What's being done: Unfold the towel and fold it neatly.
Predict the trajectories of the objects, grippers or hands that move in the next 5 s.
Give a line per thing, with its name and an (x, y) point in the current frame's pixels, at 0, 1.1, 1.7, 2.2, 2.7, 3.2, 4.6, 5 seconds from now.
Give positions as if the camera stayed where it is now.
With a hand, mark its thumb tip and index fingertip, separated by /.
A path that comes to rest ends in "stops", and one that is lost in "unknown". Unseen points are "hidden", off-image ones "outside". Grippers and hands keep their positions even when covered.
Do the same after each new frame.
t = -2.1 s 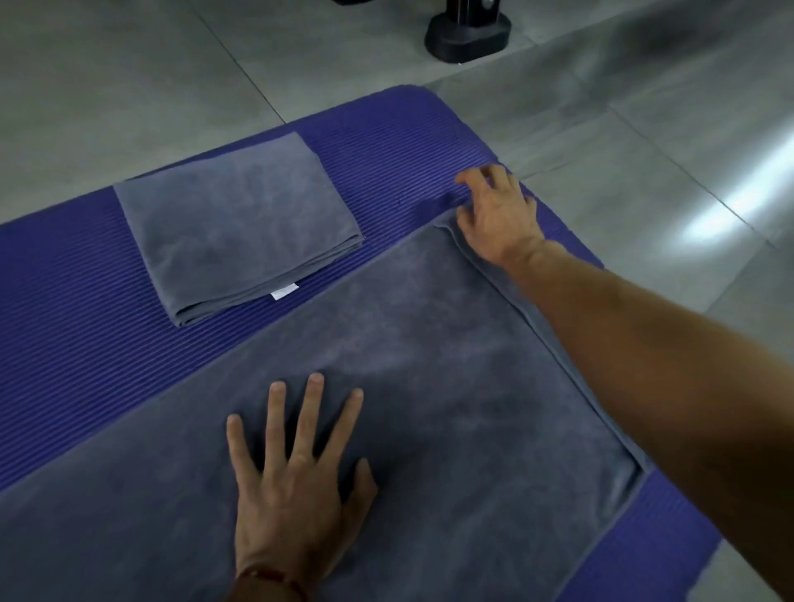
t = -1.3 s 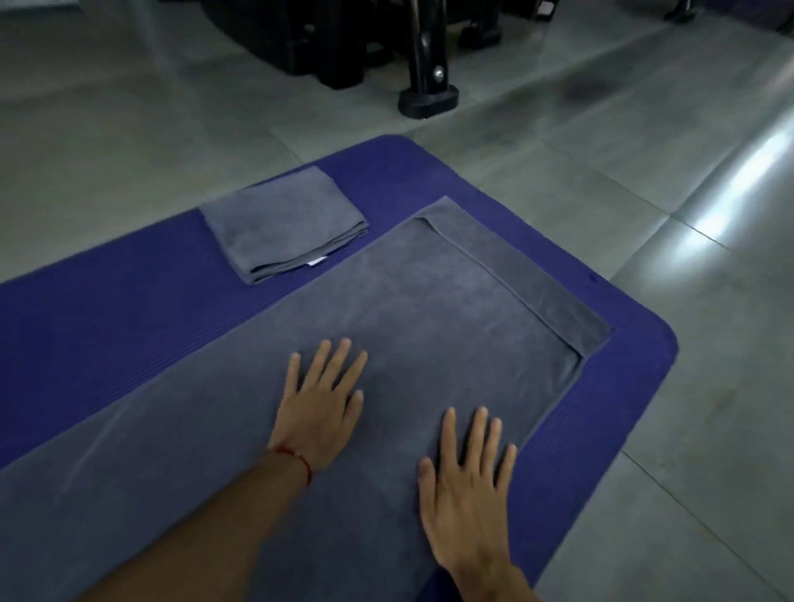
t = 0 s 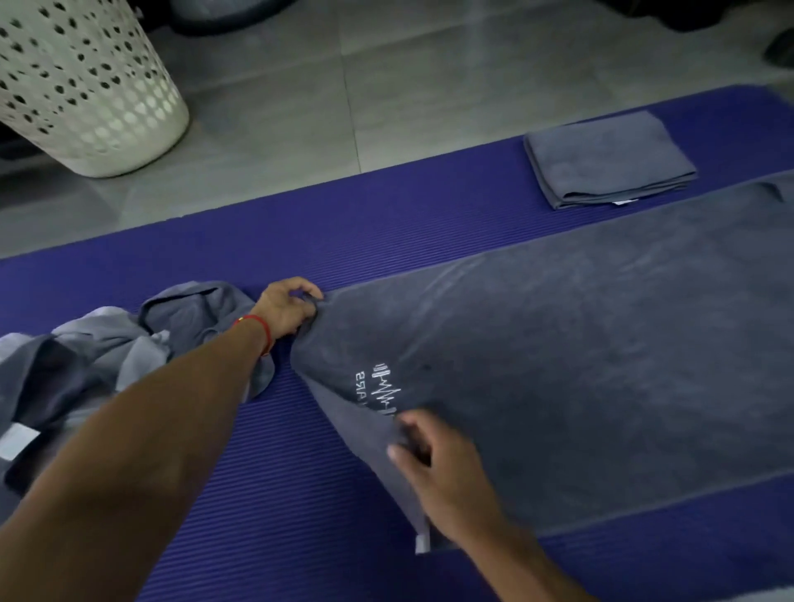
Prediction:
gray towel with white logo: (564, 366) (750, 327) (764, 312) (761, 305) outside (691, 55) (525, 373) (529, 408)
left hand: (306, 311)/(317, 304) (769, 133)/(776, 127) outside outside outside outside (382, 526)/(380, 528) (397, 548)/(385, 549)
right hand: (391, 442)/(392, 426) outside outside outside outside outside (749, 473)/(764, 468) (726, 508)/(726, 481)

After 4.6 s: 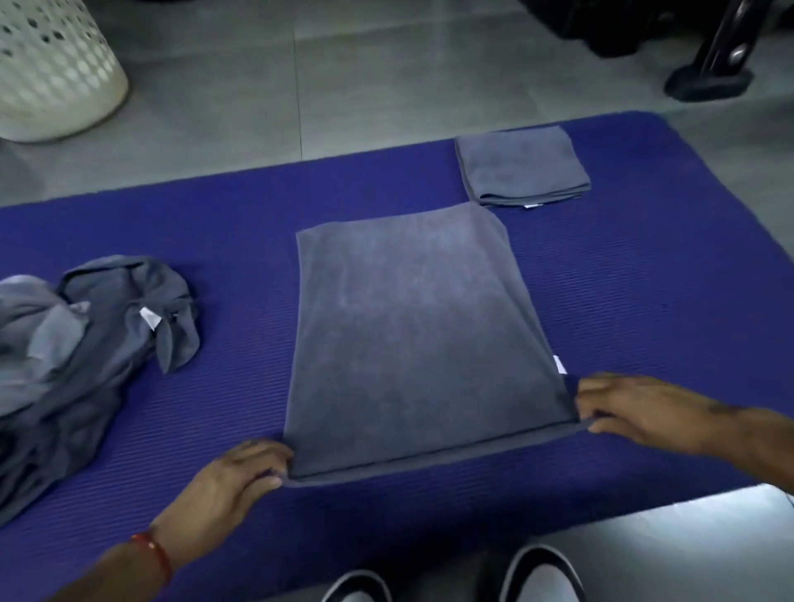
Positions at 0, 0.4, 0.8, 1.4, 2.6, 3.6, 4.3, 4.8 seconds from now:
gray towel with white logo: (419, 348) (421, 378) (421, 376) (419, 369) (411, 365) (418, 366) stops
left hand: (281, 476)/(282, 480) (296, 496)/(285, 497) (301, 260)/(297, 247) (304, 259)/(298, 250) (398, 527)/(418, 462) (390, 527)/(386, 511) (312, 411)/(316, 372) (299, 530)/(311, 521)
right hand: (586, 430)/(596, 425) (561, 456)/(570, 437) (500, 242)/(500, 224) (494, 228)/(487, 221) (498, 458)/(473, 411) (483, 503)/(480, 490) (516, 363)/(511, 320) (605, 472)/(592, 464)

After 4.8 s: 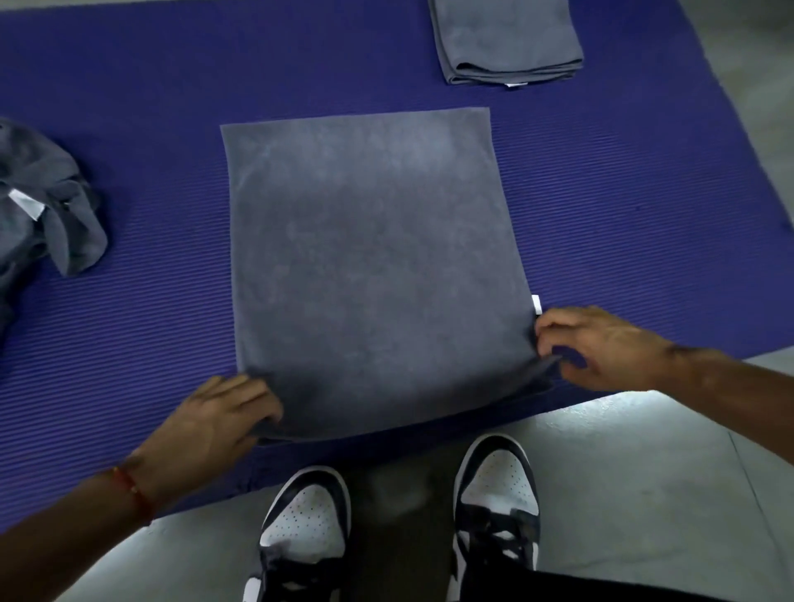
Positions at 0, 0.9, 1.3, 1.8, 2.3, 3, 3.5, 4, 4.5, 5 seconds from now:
gray towel with white logo: (378, 273) (379, 223) (377, 309) (374, 255) (369, 256) (376, 253) (344, 242) (293, 253) (295, 259) (302, 264)
left hand: (255, 435)/(268, 426) (227, 234)/(238, 244) (217, 371)/(237, 369) (215, 198)/(223, 212) (227, 233)/(222, 242) (278, 286)/(266, 252) (380, 258)/(384, 233) (236, 229)/(226, 208) (255, 255)/(234, 215) (285, 269)/(268, 223)
right hand: (564, 367)/(551, 361) (533, 233)/(528, 227) (546, 352)/(534, 341) (501, 168)/(504, 166) (492, 190)/(494, 191) (494, 240)/(509, 248) (432, 222)/(454, 212) (357, 261)/(338, 253) (342, 253)/(313, 213) (318, 190)/(339, 163)

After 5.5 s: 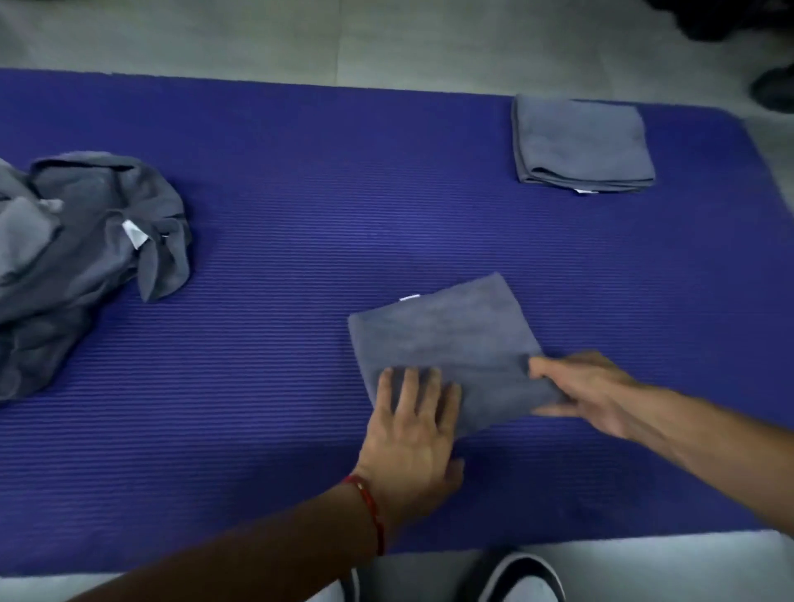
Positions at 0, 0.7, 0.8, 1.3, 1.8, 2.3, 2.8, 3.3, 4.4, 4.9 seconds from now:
gray towel with white logo: (453, 354) (456, 401) (452, 405) (487, 363) (529, 159) (633, 124) (752, 83) (616, 107) (601, 117) (601, 117)
left hand: (449, 454)/(440, 395) (414, 448)/(424, 419) (404, 462)/(416, 428) (415, 354)/(415, 345) (469, 145)/(468, 131) (589, 41)/(593, 33) outside/(661, 19) (573, 67)/(560, 85) (487, 206)/(475, 175) (375, 315)/(383, 225)
right hand: (527, 380)/(529, 380) (504, 437)/(484, 431) (502, 450)/(483, 437) (554, 362)/(538, 348) (611, 107)/(605, 107) (711, 103)/(704, 85) outside (664, 80)/(668, 91) (585, 141)/(596, 105) (435, 326)/(439, 238)

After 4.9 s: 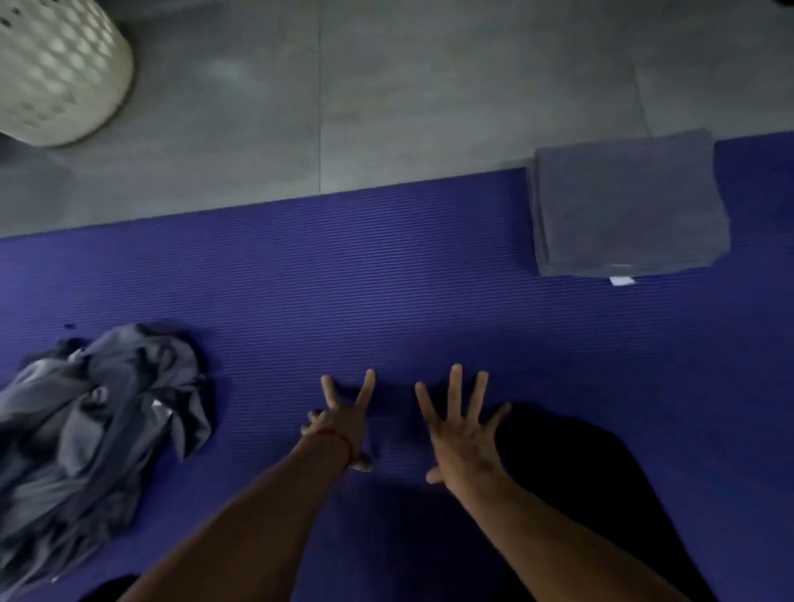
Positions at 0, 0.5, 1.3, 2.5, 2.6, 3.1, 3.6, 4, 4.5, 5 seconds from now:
gray towel with white logo: (136, 416) (136, 416) (129, 418) (365, 488) (377, 477) (376, 535) (413, 590) (421, 582) (434, 552) (429, 547)
left hand: (367, 462)/(370, 368) (371, 453)/(369, 366) (142, 437)/(130, 401) (378, 480)/(380, 459) (351, 469)/(357, 446) (340, 526)/(354, 484) (321, 544)/(332, 524) (296, 500)/(314, 456) (304, 434)/(305, 432) (273, 437)/(288, 430)
right hand: (423, 475)/(425, 378) (426, 474)/(422, 376) (203, 482)/(190, 457) (533, 461)/(547, 467) (563, 448)/(578, 454) (483, 594)/(465, 589) (362, 533)/(366, 496) (402, 522)/(387, 532) (401, 592)/(426, 560) (415, 592)/(432, 584)

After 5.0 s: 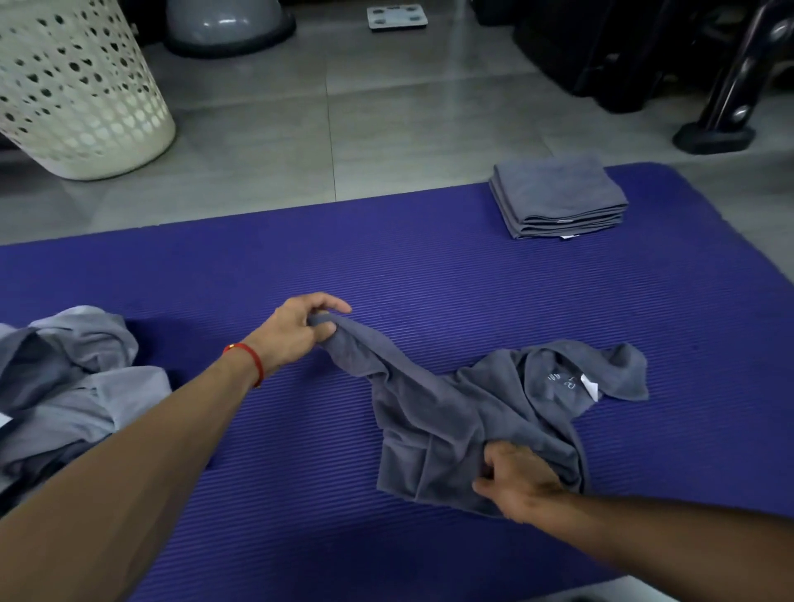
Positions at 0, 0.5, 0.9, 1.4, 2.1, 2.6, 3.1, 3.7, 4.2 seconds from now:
gray towel with white logo: (478, 416) (502, 344) (499, 178) (476, 212) (688, 289) (675, 330) (677, 339) (582, 343) (536, 376)
left hand: (329, 325)/(345, 314) (317, 259)/(330, 229) outside outside (735, 115)/(743, 119) (633, 360)/(631, 355) (511, 379)/(523, 384) (412, 456)/(376, 430) (317, 455)/(312, 423)
right hand: (469, 478)/(483, 471) (639, 258)/(643, 256) outside (772, 74)/(734, 114) outside outside (583, 429)/(574, 395) (506, 387)/(504, 382) (472, 441)/(482, 438)

